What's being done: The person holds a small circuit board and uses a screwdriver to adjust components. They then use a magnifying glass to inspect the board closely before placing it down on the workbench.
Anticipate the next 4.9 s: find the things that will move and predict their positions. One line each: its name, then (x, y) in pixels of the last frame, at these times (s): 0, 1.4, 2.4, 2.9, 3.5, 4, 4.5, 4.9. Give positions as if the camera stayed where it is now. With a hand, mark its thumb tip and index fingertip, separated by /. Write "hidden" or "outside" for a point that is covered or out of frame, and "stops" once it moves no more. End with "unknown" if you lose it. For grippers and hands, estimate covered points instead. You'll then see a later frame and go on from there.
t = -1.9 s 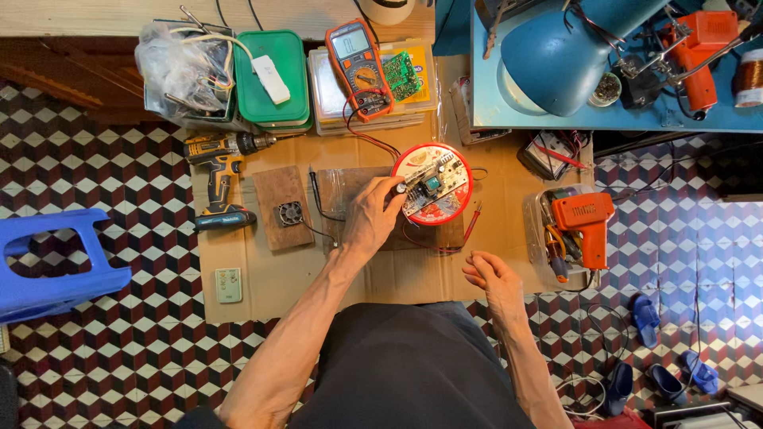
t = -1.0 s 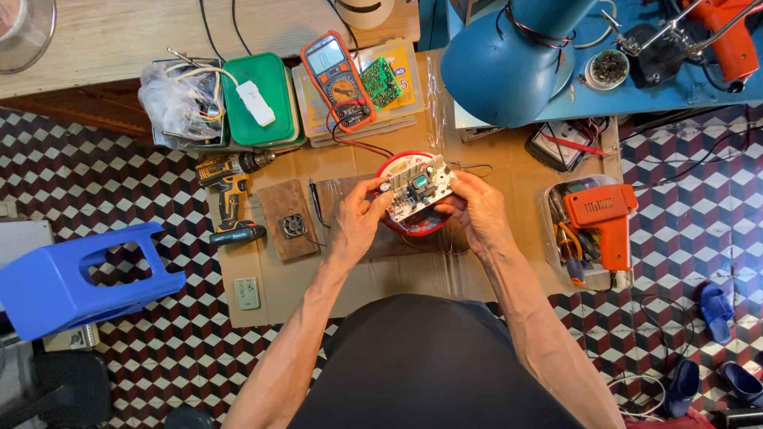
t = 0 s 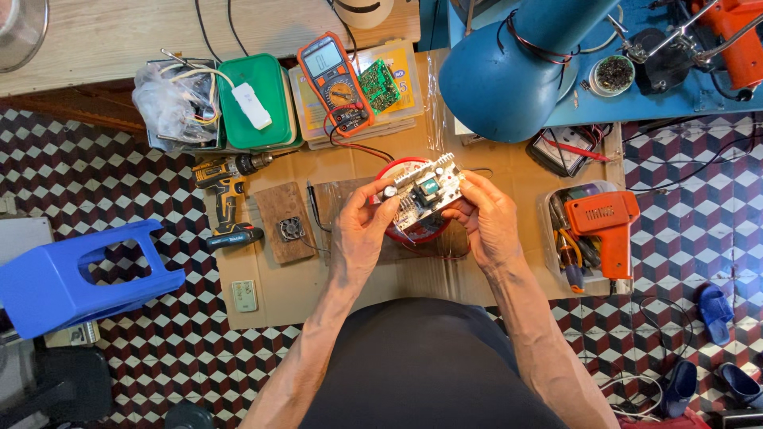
white circuit board: (426, 191) (426, 194) (433, 190) (443, 185) (435, 188) (439, 189) (410, 197) (402, 196)
left hand: (393, 203)/(390, 182) (386, 226)/(388, 184) (432, 229)/(401, 165) (439, 216)/(417, 160) (430, 218)/(421, 173) (433, 222)/(428, 169) (409, 220)/(391, 179) (402, 217)/(387, 178)
right hand: (468, 182)/(455, 173) (469, 185)/(456, 175) (486, 187)/(475, 178) (493, 183)/(480, 174) (489, 182)/(475, 173) (487, 184)/(474, 173) (544, 221)/(529, 222) (600, 259)/(622, 254)

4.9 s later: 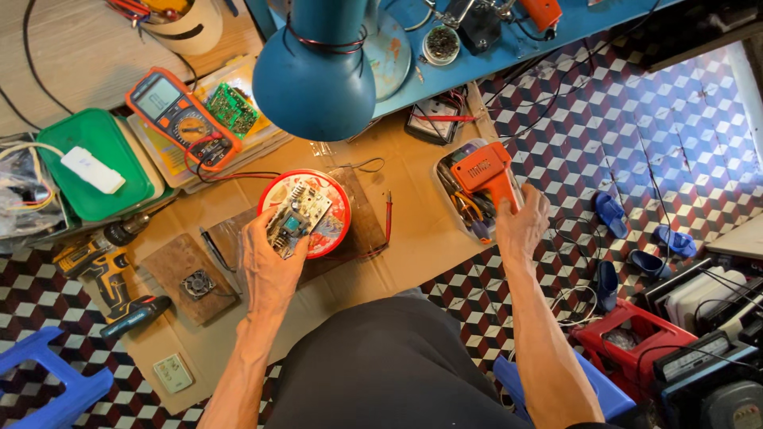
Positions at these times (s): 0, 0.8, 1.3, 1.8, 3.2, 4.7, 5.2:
orange soldering gun: (488, 174) (416, 226) stops
yellow-handled pliers: (469, 207) (469, 207) (469, 207) (469, 207) (486, 191) stops
left hand: (306, 239)/(272, 209) (299, 231)/(275, 207) (302, 233)/(267, 211) (298, 232)/(272, 214) (300, 223)/(276, 212) stops
right hand: (506, 201)/(521, 190) (446, 239)/(443, 211) (446, 212)/(449, 203) (496, 191)/(506, 180) (502, 213)/(500, 205) (485, 227)/(480, 219) (487, 221)/(484, 213)

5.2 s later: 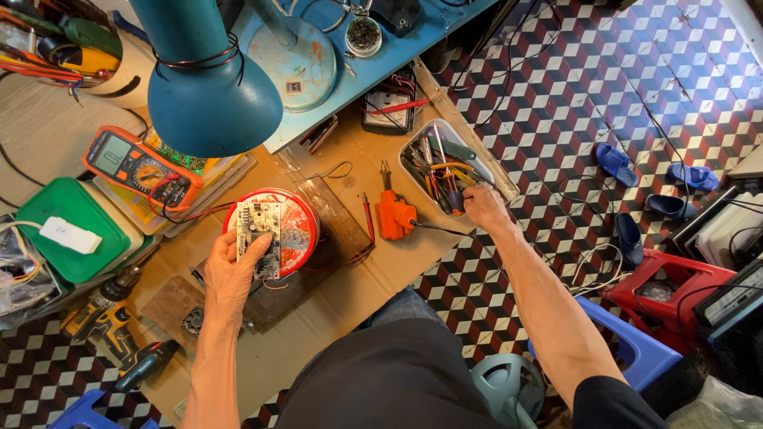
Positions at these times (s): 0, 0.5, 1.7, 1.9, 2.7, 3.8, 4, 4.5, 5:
white circuit board: (259, 238) (269, 228) (284, 205) (276, 197) (289, 221) stops
small thin metal pick: hidden (487, 194) (301, 212) (297, 208) (310, 213) (301, 222) (303, 223) stops
left hand: (265, 238)/(249, 230) (274, 228)/(260, 219) (293, 213)/(279, 189) (285, 212)/(260, 183) (295, 233)/(271, 206) (297, 245)/(269, 212) stops
right hand: (468, 200)/(464, 193) (478, 190)/(482, 189) (306, 214)/(298, 199) (301, 213)/(292, 185) (316, 210)/(313, 213) (305, 221)/(304, 217) (307, 220)/(306, 219) (304, 224)/(303, 224) (312, 226)/(310, 223)

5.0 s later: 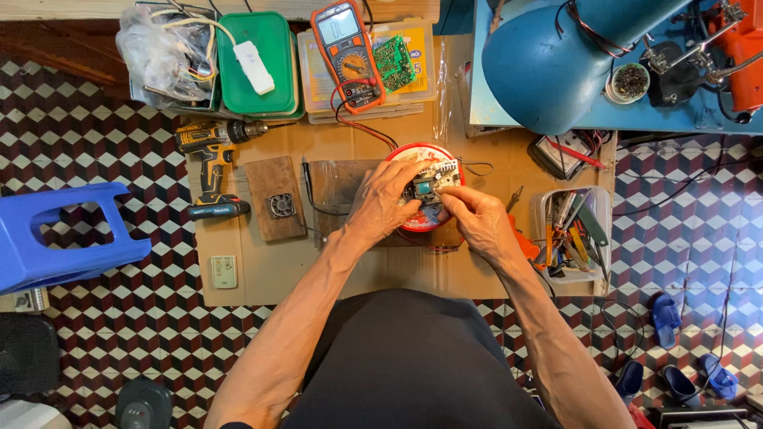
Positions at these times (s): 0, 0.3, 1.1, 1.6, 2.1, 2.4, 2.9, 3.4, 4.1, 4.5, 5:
white circuit board: (428, 184) (429, 185) (426, 186) (390, 181) (380, 191) (414, 231) (425, 233) (440, 235) (463, 257) (457, 260) (466, 265)
orange soldering gun: (517, 242) (517, 242) (517, 242) (517, 242) (517, 242) (517, 242) (517, 242) (517, 242) (517, 242) (492, 239) (478, 234)
screwdriver with black and orange handle: hidden hidden hidden hidden (556, 244) (556, 244) (556, 244) (536, 227) (524, 250) (499, 208) (499, 208)
small thin metal pick: (438, 192) (437, 192) (451, 197) (528, 272) hidden hidden hidden hidden hidden hidden hidden
left hand: (415, 205)/(426, 163) (415, 206)/(426, 163) (424, 202)/(418, 165) (388, 181)/(399, 166) (359, 176)/(382, 179) (397, 228)/(406, 222) (414, 230)/(416, 221) (429, 233)/(429, 222) (455, 253)/(457, 247) (448, 257)/(451, 251) (456, 260)/(462, 253)
right hand: (446, 198)/(439, 192) (445, 195)/(437, 192) (462, 207)/(453, 199) (553, 281)/(551, 270) (559, 259)/(561, 247) (551, 242)/(549, 228) (578, 264)/(583, 251) (504, 240)/(527, 241) (530, 266)/(540, 243) (478, 244)/(493, 238) (474, 249)/(475, 240)

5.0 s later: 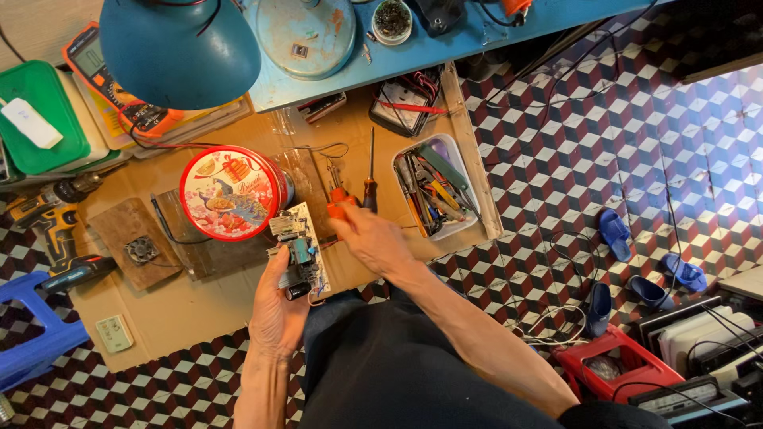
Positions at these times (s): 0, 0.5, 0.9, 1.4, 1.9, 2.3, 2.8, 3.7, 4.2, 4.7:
white circuit board: (299, 251) (302, 253) (297, 253) (312, 246) (305, 251) (305, 266) (235, 294) (223, 203) (236, 192) (242, 202)
orange soldering gun: (345, 212) (356, 223) stops
flat dark green tool: (444, 167) (423, 159) (418, 175) stops
yellow-handled pliers: (440, 191) hidden hidden hidden (416, 202) (388, 174) (374, 175) (345, 177) stops
short thin wire piece: hidden hidden hidden hidden hidden hidden hidden hidden (294, 195) (260, 191)
left hand: (281, 249)/(295, 240) (283, 252)/(298, 244) (279, 254)/(291, 244) (295, 247)/(308, 240) (288, 252)/(299, 239) (292, 267)/(301, 246) (217, 299)/(223, 282) (207, 216)/(218, 188) (228, 205)/(225, 173) (230, 183)/(251, 179)
right hand: (344, 229)/(349, 218) (427, 189)/(440, 157) (421, 209)/(428, 200) (412, 209)/(421, 204) (437, 205)/(435, 210) (399, 187)/(392, 180) (322, 180)/(320, 172) (322, 166)/(321, 152) (293, 205)/(296, 192) (265, 198)/(261, 179)

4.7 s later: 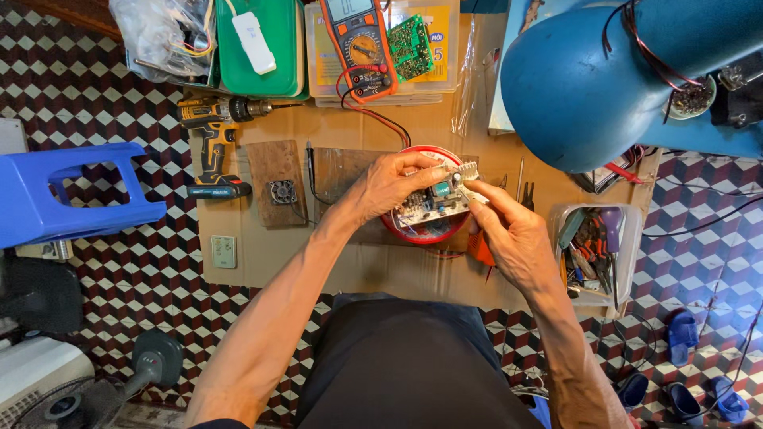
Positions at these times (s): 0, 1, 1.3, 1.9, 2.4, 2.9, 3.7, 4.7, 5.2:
white circuit board: (436, 195) (434, 200) (434, 198) (431, 196) (429, 195) (431, 194) (453, 180) (472, 141) (470, 144)
short thin wire piece: (466, 195) (452, 217) (452, 215) (448, 211) (448, 207) (454, 206) (485, 191) (488, 170) (486, 168)
left hand: (437, 174)/(444, 172) (450, 232)/(404, 169) (446, 223)/(419, 159) (437, 223)/(420, 156) (436, 222)/(421, 155) (425, 219)/(427, 139) (469, 187)/(471, 169) (480, 166)/(475, 118) (478, 167)/(469, 119)
right hand: (474, 207)/(468, 183) (460, 223)/(460, 183) (457, 220)/(462, 187) (451, 216)/(458, 183) (449, 211)/(455, 185) (460, 214)/(463, 188) (499, 203)/(486, 187) (498, 182)/(499, 141) (495, 180)/(493, 145)

